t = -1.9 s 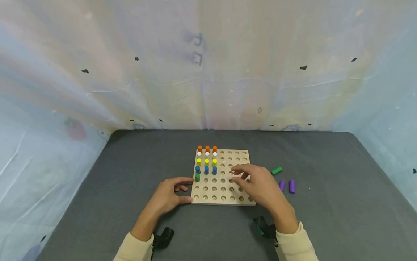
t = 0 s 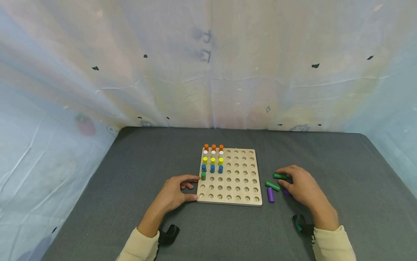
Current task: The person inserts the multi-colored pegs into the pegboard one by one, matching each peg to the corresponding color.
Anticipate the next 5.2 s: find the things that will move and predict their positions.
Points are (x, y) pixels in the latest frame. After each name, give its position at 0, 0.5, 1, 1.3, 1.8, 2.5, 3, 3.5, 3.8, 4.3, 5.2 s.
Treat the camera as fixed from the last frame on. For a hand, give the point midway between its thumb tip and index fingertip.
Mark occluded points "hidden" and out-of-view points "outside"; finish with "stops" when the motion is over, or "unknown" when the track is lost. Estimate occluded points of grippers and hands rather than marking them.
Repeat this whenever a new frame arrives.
green peg: (280, 176) (280, 178) (278, 175) (278, 173) (279, 173) (263, 171) (228, 172) (214, 172) (214, 174) stops
right hand: (275, 179) (275, 182) (275, 177) (274, 177) (276, 177) (258, 174) (224, 175) (209, 176) (209, 177) (208, 179) (230, 179)

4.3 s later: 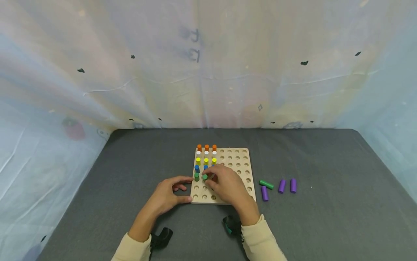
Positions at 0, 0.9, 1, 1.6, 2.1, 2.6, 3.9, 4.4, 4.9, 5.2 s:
green peg: (267, 185) (267, 185) (267, 185) (267, 185) (264, 183) (265, 183) (272, 175) (270, 174) (250, 173) (228, 173)
right hand: (201, 180) (223, 180) (231, 180) (262, 181) (264, 183) (264, 184) (268, 177) (266, 177) (246, 176) (224, 176)

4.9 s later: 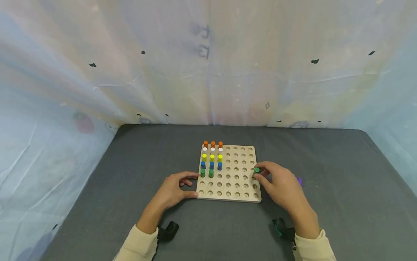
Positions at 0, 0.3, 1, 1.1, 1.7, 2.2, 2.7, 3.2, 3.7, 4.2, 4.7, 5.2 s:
green peg: (257, 170) (234, 170) (220, 172) stops
right hand: (252, 173) (230, 173) (215, 176) (215, 175) (215, 175) (217, 176) (251, 175) (290, 183) (301, 186) (296, 187) (292, 187) (289, 188)

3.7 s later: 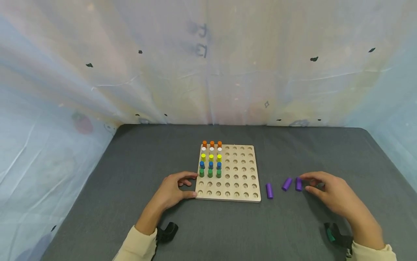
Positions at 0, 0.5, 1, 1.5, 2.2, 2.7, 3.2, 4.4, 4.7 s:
purple peg: (298, 184) (297, 185) (295, 184) (294, 185) (290, 178) (291, 178) (280, 174) (202, 178) (200, 179)
right hand: (301, 186) (296, 187) (291, 186) (288, 187) (289, 183) (287, 180) (276, 177) (197, 181) (195, 182)

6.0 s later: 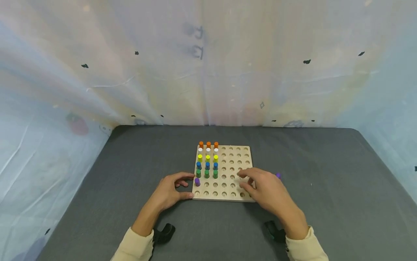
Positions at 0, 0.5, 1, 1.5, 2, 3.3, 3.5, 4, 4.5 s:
purple peg: (278, 175) (278, 175) (278, 175) (274, 182) (275, 181) (275, 173) (274, 173) (273, 173) (266, 172)
right hand: (236, 181) (277, 175) (274, 179) (271, 183) (270, 183) (271, 176) (270, 177) (269, 176) (262, 176)

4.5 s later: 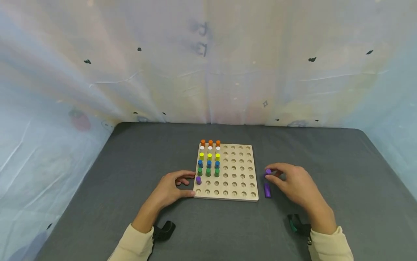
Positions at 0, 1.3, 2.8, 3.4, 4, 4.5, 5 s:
purple peg: (268, 172) (211, 175) (208, 181) stops
right hand: (264, 175) (205, 177) (212, 184) (247, 181) (262, 185) (264, 192) (264, 189)

